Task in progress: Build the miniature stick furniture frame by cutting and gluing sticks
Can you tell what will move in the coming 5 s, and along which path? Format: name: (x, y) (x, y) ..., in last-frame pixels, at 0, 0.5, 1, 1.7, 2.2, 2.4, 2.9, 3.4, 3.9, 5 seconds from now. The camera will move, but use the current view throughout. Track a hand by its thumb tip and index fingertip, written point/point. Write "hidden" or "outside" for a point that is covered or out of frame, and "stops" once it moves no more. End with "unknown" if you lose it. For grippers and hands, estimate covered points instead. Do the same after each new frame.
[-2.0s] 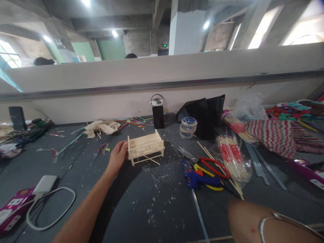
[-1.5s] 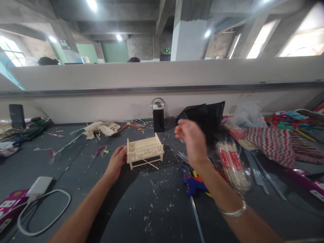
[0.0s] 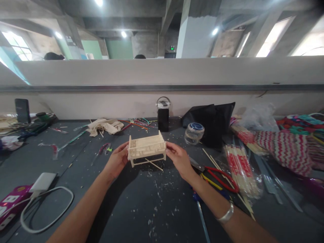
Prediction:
miniature wooden stick furniture frame: (147, 148) (149, 148) (151, 148) (152, 147) (151, 147) (151, 147) (151, 147) (155, 150) stops
short wooden stick: (155, 165) (155, 165) (155, 165) (155, 165) (155, 165) (155, 165) (155, 165) (155, 165) (155, 164) (163, 166)
left hand: (132, 148)/(132, 143) (142, 154)/(143, 145) (145, 152)/(146, 155) (145, 152)/(146, 156) (145, 152)/(145, 157) (145, 152)/(146, 156) (145, 152)/(146, 156) (135, 145)/(134, 146) (154, 168)/(147, 183) (162, 176)/(162, 179)
right hand: (165, 149)/(163, 143) (166, 152)/(161, 145) (166, 153)/(160, 147) (166, 153)/(160, 146) (166, 153)/(160, 147) (166, 153)/(160, 146) (166, 153)/(160, 147) (175, 150)/(173, 147) (163, 172)/(163, 174) (160, 168)/(158, 173)

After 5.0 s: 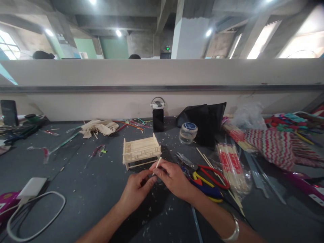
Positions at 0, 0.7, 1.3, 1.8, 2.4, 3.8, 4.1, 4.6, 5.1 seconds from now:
short wooden stick: (157, 166) (152, 165) (154, 153) (155, 151) (157, 148) (155, 149) (160, 152) (168, 183) (170, 172)
left hand: (155, 177)/(156, 179) (145, 168)/(146, 167) (144, 157)/(146, 148) (145, 153)/(146, 150) (153, 151)/(152, 153) (154, 154)/(152, 154) (153, 154)/(153, 142) (160, 186)/(163, 194) (164, 176)/(165, 184)
right hand: (153, 169)/(152, 173) (161, 164)/(159, 165) (164, 151)/(162, 151) (164, 151)/(161, 150) (163, 151)/(160, 150) (158, 153)/(156, 152) (163, 154)/(161, 155) (172, 184)/(170, 185) (209, 180)/(204, 172)

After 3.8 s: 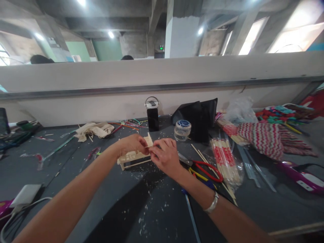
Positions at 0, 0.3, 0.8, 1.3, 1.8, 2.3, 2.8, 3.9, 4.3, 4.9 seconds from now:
short wooden stick: (149, 148) (153, 150) (161, 180) (163, 169) (158, 162) (152, 158) (159, 165) (159, 165) (148, 161) (151, 161)
scissors with red and yellow handles: (197, 167) (197, 167) (197, 167) (193, 166) (198, 155) (180, 193) (172, 187) (171, 187) (187, 173) (194, 161)
left hand: (148, 153)/(147, 154) (146, 152)/(147, 141) (155, 184)/(157, 191) (158, 173)/(159, 181) (154, 167)/(157, 175) (149, 165)/(153, 172) (156, 172)/(157, 183) (155, 175)/(158, 180) (147, 161)/(153, 165) (150, 165)/(152, 157)
right hand: (152, 152)/(150, 151) (157, 152)/(155, 153) (166, 181)/(164, 182) (203, 175)/(198, 168) (204, 160)/(200, 150) (179, 203)/(170, 181) (169, 190)/(164, 177) (169, 186)/(161, 181) (183, 171)/(179, 164) (196, 163)/(190, 154)

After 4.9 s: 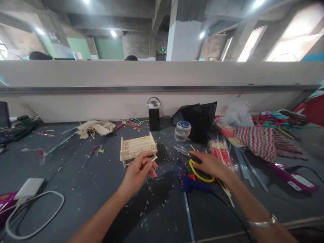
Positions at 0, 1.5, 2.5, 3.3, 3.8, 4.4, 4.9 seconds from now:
short wooden stick: (153, 159) hidden (150, 145) (158, 158) (166, 172) hidden hidden
scissors with red and yellow handles: (193, 160) (196, 161) (196, 161) (196, 161) (193, 161) (194, 172) (191, 172)
left hand: (153, 161)/(154, 155) (139, 153)/(143, 149) (143, 150)/(143, 152) (163, 191)/(168, 198) (169, 177)/(168, 177) (171, 159)/(171, 160) (168, 161)/(168, 160)
right hand: (195, 162)/(189, 153) (151, 151)/(151, 153) (156, 145)/(154, 146) (168, 190)/(169, 193) (200, 166)/(194, 154) (190, 185)/(180, 158) (188, 187)/(179, 155)

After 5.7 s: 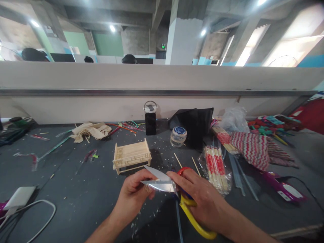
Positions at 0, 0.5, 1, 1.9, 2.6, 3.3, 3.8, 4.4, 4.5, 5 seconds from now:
scissors with red and yellow handles: (180, 191) (182, 191) (179, 192) (176, 192) (174, 195) (173, 194) (174, 195) (178, 189) (179, 190) (173, 195)
left hand: (157, 185)/(157, 184) (153, 178)/(156, 181) (155, 183)/(157, 185) (154, 184)/(154, 190) (149, 190)/(149, 201) (149, 188)/(150, 188) (150, 189)/(150, 190) (146, 186)/(150, 190) (145, 184)/(149, 187) (147, 189)/(149, 190)
right hand: (185, 196)/(167, 175) (184, 193)/(169, 173) (186, 195)/(166, 174) (183, 194)/(161, 170) (180, 198)/(161, 178) (180, 199)/(159, 177) (182, 199)/(160, 176) (180, 191)/(165, 175) (181, 190)/(165, 175) (179, 197)/(160, 180)

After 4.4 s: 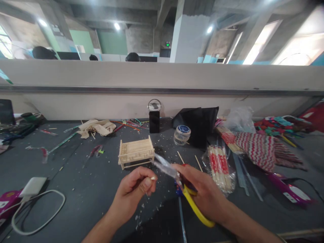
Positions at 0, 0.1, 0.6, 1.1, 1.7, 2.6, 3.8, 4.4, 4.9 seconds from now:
short wooden stick: (153, 178) (152, 177) hidden hidden hidden (149, 166) (152, 175) hidden hidden
scissors with red and yellow handles: (182, 184) (183, 184) (177, 190) (177, 190) (177, 191) (180, 170) (177, 184) (176, 189) (175, 189)
left hand: (152, 179)/(155, 183) (150, 178)/(154, 181) (153, 182)/(154, 183) (153, 185)/(152, 186) (153, 183)/(152, 191) (152, 168)/(152, 168) (150, 173)/(154, 175) (150, 177)/(152, 184) (150, 176)/(151, 184)
right hand: (184, 187)/(169, 170) (185, 186)/(170, 170) (183, 193)/(164, 175) (183, 195)/(164, 175) (183, 193)/(165, 174) (169, 177)/(166, 161) (170, 184)/(165, 169) (176, 192)/(165, 178) (174, 192)/(164, 176)

